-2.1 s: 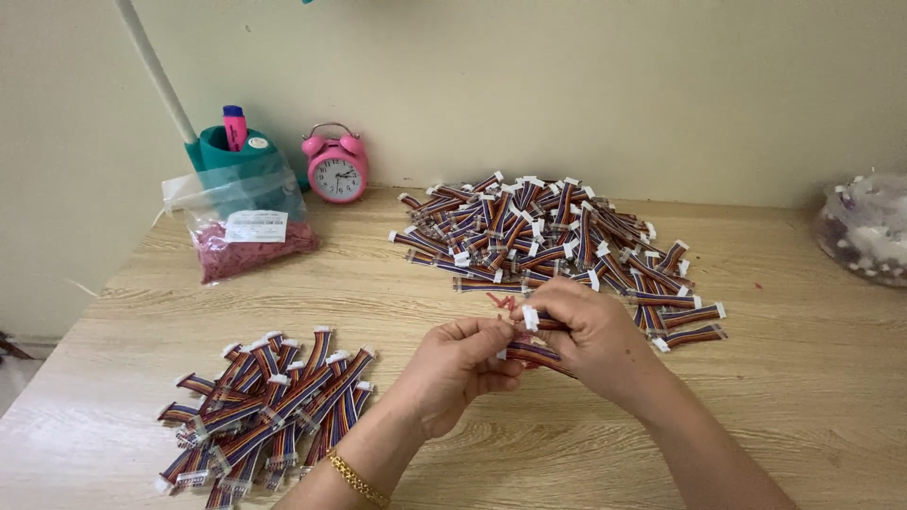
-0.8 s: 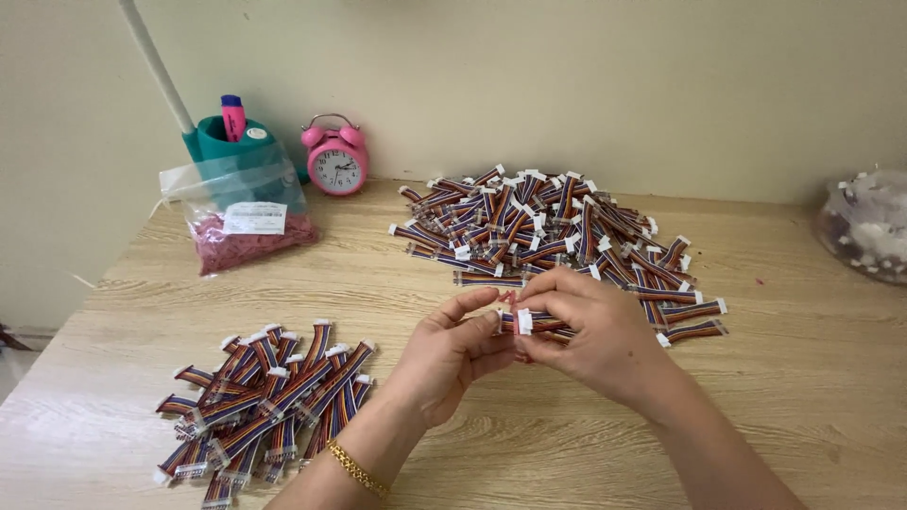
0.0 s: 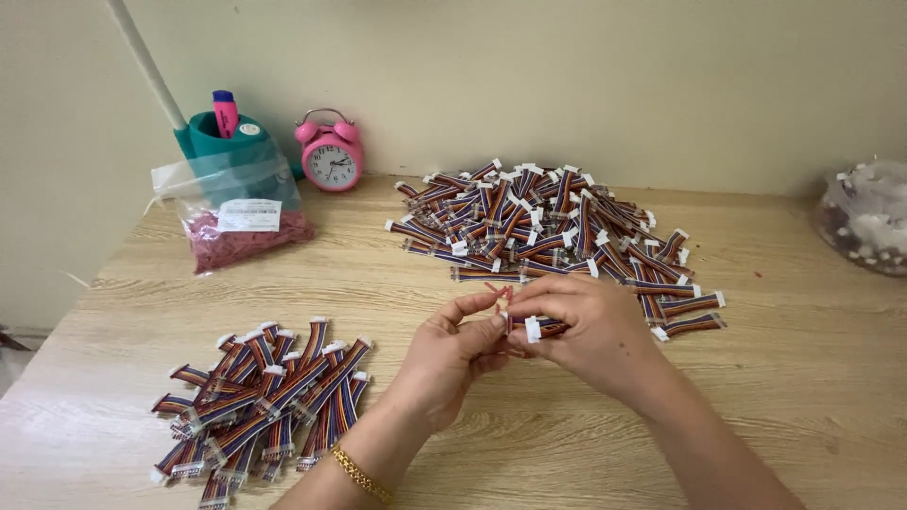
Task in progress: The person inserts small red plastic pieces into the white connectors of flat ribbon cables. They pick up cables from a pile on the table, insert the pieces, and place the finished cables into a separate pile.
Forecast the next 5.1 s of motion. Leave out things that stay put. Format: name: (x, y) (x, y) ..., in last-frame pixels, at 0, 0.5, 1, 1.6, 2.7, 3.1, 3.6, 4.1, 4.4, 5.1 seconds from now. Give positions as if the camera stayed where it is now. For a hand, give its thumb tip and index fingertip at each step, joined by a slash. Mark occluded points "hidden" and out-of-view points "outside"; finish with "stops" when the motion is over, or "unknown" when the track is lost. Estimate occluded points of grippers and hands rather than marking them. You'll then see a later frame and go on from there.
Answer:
striped ribbon cable with white connector: (522, 324) (518, 318) (519, 316) (517, 309) (516, 318) (515, 320) (515, 309) (511, 309) (431, 305) (303, 375)
striped ribbon cable with white connector: (556, 329) (552, 326) (553, 325) (570, 312) hidden hidden (620, 258) (643, 256) (680, 264) (653, 283)
left hand: (500, 321)/(492, 301) (494, 318)/(483, 297) (495, 313)/(485, 296) (473, 303)/(474, 288) (493, 314)/(501, 304) (493, 317)/(501, 303) (457, 294)/(467, 280) (465, 289)/(466, 274) (406, 275)/(414, 252) (301, 321)/(326, 330)
right hand: (506, 340)/(506, 314) (505, 333)/(505, 306) (508, 328)/(504, 305) (516, 327)/(534, 271) (521, 321)/(517, 319) (519, 323)/(518, 324) (606, 272)/(598, 253) (618, 265)/(615, 241) (656, 271)/(669, 284) (640, 288)/(635, 279)

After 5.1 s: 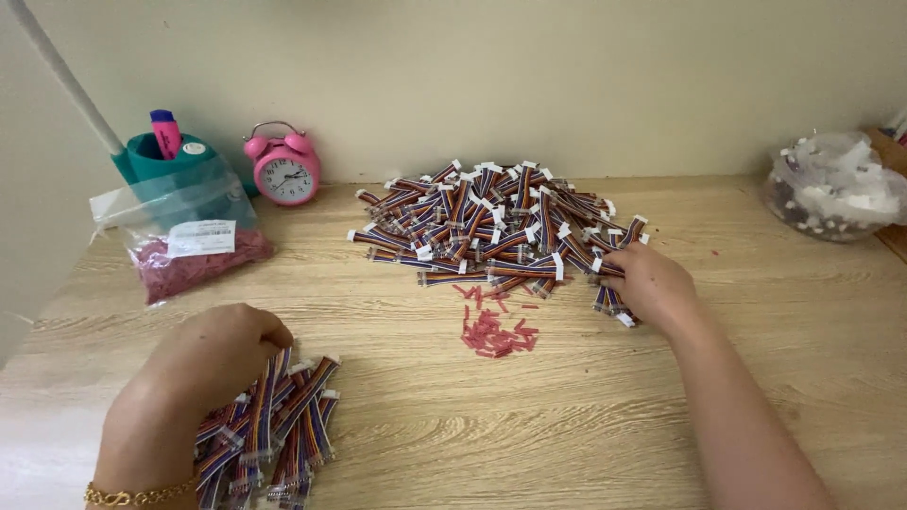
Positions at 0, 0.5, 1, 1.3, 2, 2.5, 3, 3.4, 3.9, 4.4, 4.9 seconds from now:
striped ribbon cable with white connector: (615, 271) (609, 242) (564, 266) (550, 277) (556, 281) (549, 297) (558, 276) (526, 295) (511, 313) stops
striped ribbon cable with white connector: (624, 283) (546, 275) (493, 294) (485, 298) (457, 284) (468, 296) (463, 299) (470, 310) (476, 318) stops
left hand: (259, 345)/(289, 351) (468, 333)/(482, 302) (461, 325)/(466, 308) (439, 302)/(449, 290) (416, 305)/(418, 288) (423, 309)/(427, 292) (419, 311)/(422, 295) (451, 319)/(454, 307) (466, 320)/(471, 325) (462, 318)/(474, 317) (459, 317)/(474, 321)
right hand: (603, 277)/(598, 268) (565, 255)/(576, 252) (527, 259)/(528, 285) (521, 295)/(517, 294) (538, 302)/(533, 293) (536, 315)/(541, 303) (537, 291)/(535, 284) (485, 316)/(474, 303) (477, 327)/(477, 316) (472, 325)/(464, 317) (496, 329)/(468, 306)

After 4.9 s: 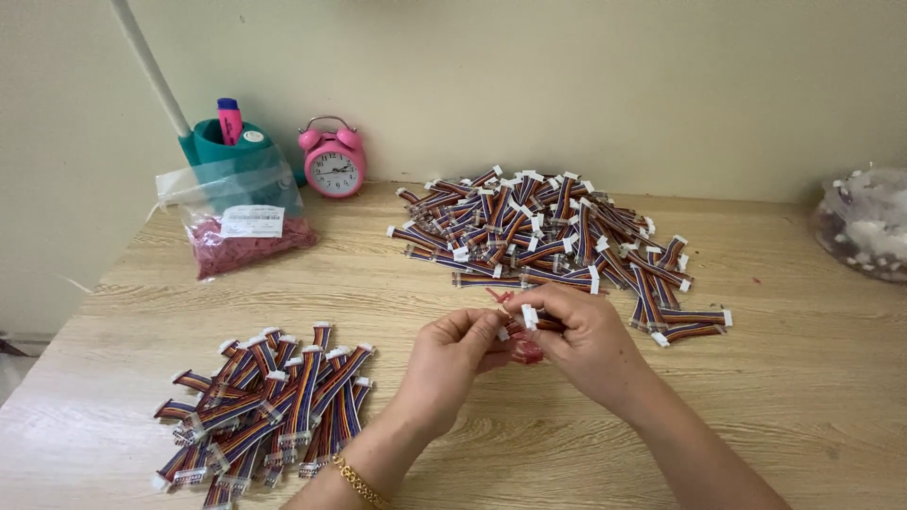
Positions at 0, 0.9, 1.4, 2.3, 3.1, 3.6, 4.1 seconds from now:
striped ribbon cable with white connector: (550, 324) (538, 339) stops
striped ribbon cable with white connector: (514, 324) (527, 299) (507, 321) stops
left hand: (496, 318)/(510, 324) (485, 314)/(494, 321) (497, 321)/(502, 330) (486, 335)/(489, 314) (492, 332)/(481, 305) (491, 331)/(481, 306) (489, 329)/(488, 307)
right hand: (532, 333)/(508, 307) (522, 347)/(495, 310) (502, 342)/(499, 303) (513, 344)/(498, 311) (507, 348)/(499, 323) (516, 345)/(493, 313) (500, 345)/(489, 310)

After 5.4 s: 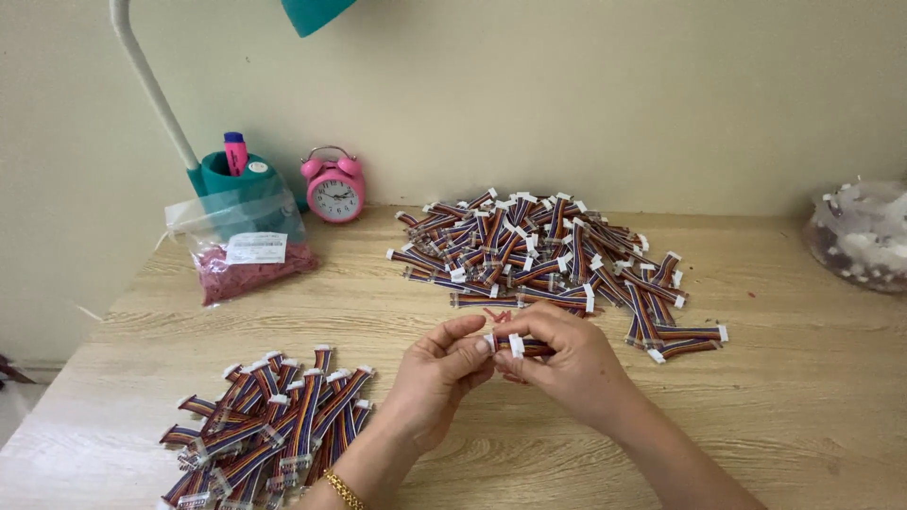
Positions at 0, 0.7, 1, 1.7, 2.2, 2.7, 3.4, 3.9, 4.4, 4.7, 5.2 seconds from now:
left hand: (484, 347)/(478, 325) (483, 348)/(486, 335) (486, 351)/(486, 340) (484, 350)/(476, 332) (487, 351)/(479, 334) (489, 354)/(490, 344) (487, 351)/(488, 342) (484, 347)/(485, 339) stops

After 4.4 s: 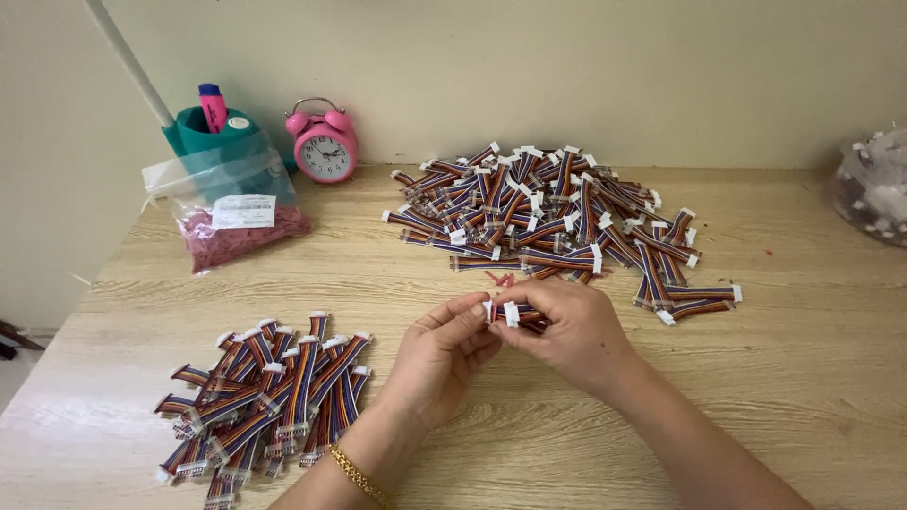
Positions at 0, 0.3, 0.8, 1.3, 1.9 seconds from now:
striped ribbon cable with white connector: (534, 317) (535, 317) (532, 321) (532, 319) (533, 298)
left hand: (483, 313)/(481, 302) (483, 315)/(482, 301) (481, 312)/(481, 298) (479, 311)/(477, 299) (468, 302)/(471, 284)
right hand: (496, 329)/(496, 301) (495, 330)/(495, 302) (495, 327)/(493, 300) (495, 324)/(492, 300) (497, 319)/(500, 276)

